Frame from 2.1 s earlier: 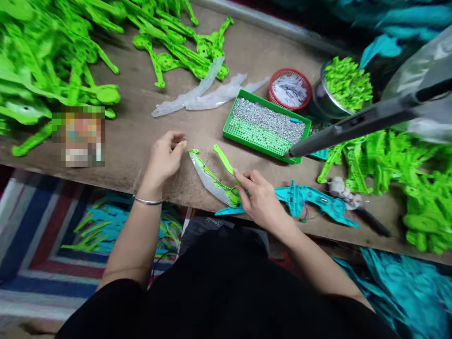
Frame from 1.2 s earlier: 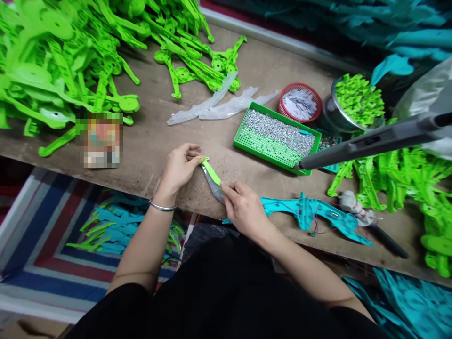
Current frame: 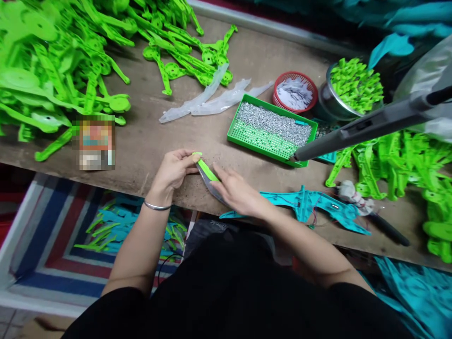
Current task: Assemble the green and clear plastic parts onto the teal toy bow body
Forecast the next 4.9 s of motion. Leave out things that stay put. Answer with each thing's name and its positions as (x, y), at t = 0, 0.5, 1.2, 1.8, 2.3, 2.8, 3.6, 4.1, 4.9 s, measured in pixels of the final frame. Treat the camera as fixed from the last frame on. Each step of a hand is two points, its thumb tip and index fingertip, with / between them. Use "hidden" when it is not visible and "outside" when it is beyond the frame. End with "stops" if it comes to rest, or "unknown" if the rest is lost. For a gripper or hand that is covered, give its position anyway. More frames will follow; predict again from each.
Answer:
green bow limb cover: (211, 175) (213, 179) (218, 181) (222, 172) (226, 173) (234, 166) (232, 162) (234, 161) (226, 167)
clear plastic limb blade: (210, 186) (212, 188) (209, 182) (214, 175) (219, 177) (229, 169) (229, 166) (232, 164) (221, 171)
teal toy bow body: (304, 202) (304, 202) (304, 202) (307, 197) (311, 196) (280, 192) (281, 190) (287, 190) (305, 190)
left hand: (204, 155)/(198, 155) (203, 155)/(196, 154) (242, 196)/(229, 190) (256, 204)/(238, 188) (240, 207)/(227, 192) (242, 216)/(242, 183) (247, 215)/(235, 192) (249, 226)/(243, 198) (243, 208)/(235, 199)
right hand: (210, 183)/(208, 168) (210, 183)/(207, 183) (232, 177)/(241, 187) (238, 169)/(241, 178) (240, 166)/(246, 180) (237, 164)/(256, 176) (235, 162)/(257, 172) (239, 161)/(261, 173) (252, 172)/(258, 172)

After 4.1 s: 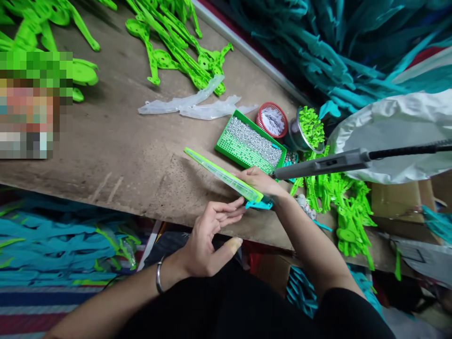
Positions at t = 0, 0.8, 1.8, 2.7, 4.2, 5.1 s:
green bow limb cover: (225, 172) (214, 177) (224, 171) (224, 170) (213, 176) (213, 176)
clear plastic limb blade: (222, 175) (209, 181) (220, 175) (220, 173) (207, 182) (207, 181)
teal toy bow body: (267, 204) (284, 206) (264, 202) (261, 201) (280, 208) (273, 202)
gray electric screwdriver: (323, 166) (323, 166) (323, 166) (323, 166) (323, 166) (315, 152)
left hand: (240, 241)/(238, 212) (227, 220)/(220, 211) (247, 218)/(243, 197) (231, 220)/(228, 197) (223, 220)/(227, 202) (231, 213)/(229, 189)
right hand: (230, 173)/(245, 186) (241, 186)/(243, 185) (231, 168)/(242, 183) (231, 166)/(243, 181) (229, 177)/(228, 184) (288, 139)/(275, 137)

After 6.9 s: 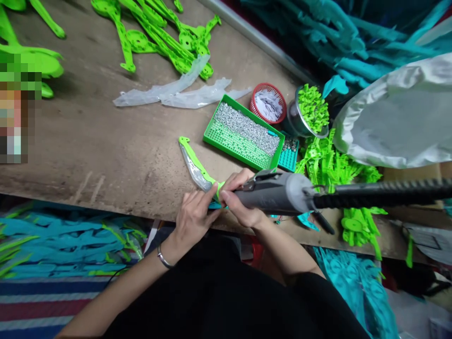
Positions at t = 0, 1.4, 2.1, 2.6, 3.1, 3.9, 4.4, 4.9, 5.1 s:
gray electric screwdriver: hidden (307, 136) (243, 140) (273, 105) (264, 99) (205, 80) (269, 88) (313, 159) (334, 145)
left hand: (222, 207)/(217, 185) (227, 207)/(218, 183) (225, 206)/(217, 188) (225, 207)/(218, 182) (225, 205)/(219, 181) (226, 205)/(217, 184) (222, 205)/(217, 183) (238, 201)/(243, 182) (229, 201)/(236, 183)

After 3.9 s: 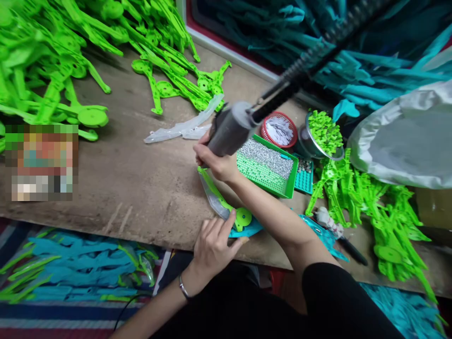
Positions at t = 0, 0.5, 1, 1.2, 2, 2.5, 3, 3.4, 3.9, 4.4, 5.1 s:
teal toy bow body: (304, 221) (304, 221) (304, 221) (304, 221) (304, 221) (304, 221) (252, 220) (235, 218) (220, 218) stops
gray electric screwdriver: (230, 132) (288, 138) (334, 192) (353, 179) stops
green bow limb base: hidden hidden hidden hidden hidden outside (355, 254) (341, 252) (322, 248) (312, 247) (303, 252)
left hand: (244, 234)/(235, 211) (240, 233)/(235, 211) (256, 228)/(260, 208) (247, 228)/(253, 209) (277, 248)/(298, 232) (319, 234)/(315, 230) (289, 236)/(288, 221) (266, 243)/(266, 226) (254, 246)/(255, 228) (254, 245)/(255, 229) (256, 243)/(259, 226)
right hand: (188, 146)/(198, 148) (239, 152)/(234, 142) (289, 205)/(302, 175) (352, 206)/(352, 192) (361, 196)/(354, 192) outside (349, 236)/(339, 235) (328, 234)/(320, 232) (311, 228)/(307, 227) (301, 228)/(302, 229) (330, 232)/(338, 228)

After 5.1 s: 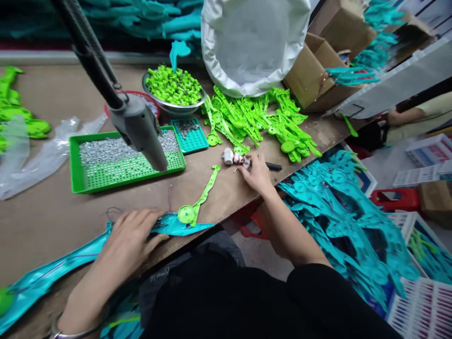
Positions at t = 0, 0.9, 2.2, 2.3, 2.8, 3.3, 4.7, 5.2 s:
green bow limb cover: (4, 301) outside outside stops
teal toy bow body: (105, 243) (114, 245) (110, 244) stops
thin red and blue wires: (114, 212) (114, 212) (157, 198) (158, 198) (157, 197) (158, 203) (147, 210) (148, 208)
left hand: (167, 232)/(167, 214) (133, 244)/(131, 224) (212, 228)/(203, 211) (213, 229)/(203, 212) (214, 229)/(204, 205) (210, 226)/(204, 205) (198, 214)/(204, 203) (200, 214)/(205, 206)
right hand: (240, 165)/(243, 157) (174, 215)/(165, 215) (194, 205)/(194, 197) (194, 204)/(195, 198) (193, 204)/(195, 198) (206, 203)/(195, 201) (211, 195)/(207, 188) (209, 196)/(208, 192)

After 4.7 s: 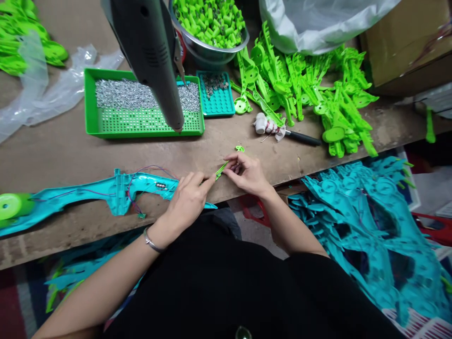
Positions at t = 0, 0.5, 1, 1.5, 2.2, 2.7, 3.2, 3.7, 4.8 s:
left hand: (208, 186)/(216, 176) (209, 187)/(217, 179) (210, 183)/(213, 179) (207, 187)/(216, 180) (210, 188)/(216, 188) (211, 189)/(217, 188) (211, 188)/(217, 188) (210, 188)/(217, 189) (202, 192)/(196, 180)
right hand: (226, 170)/(223, 161) (223, 170)/(223, 166) (223, 170)/(223, 172) (234, 165)/(231, 168) (236, 163)/(231, 163) (236, 162)/(231, 164) (236, 161)/(231, 161) (236, 167)/(229, 167) (217, 178)/(209, 180)

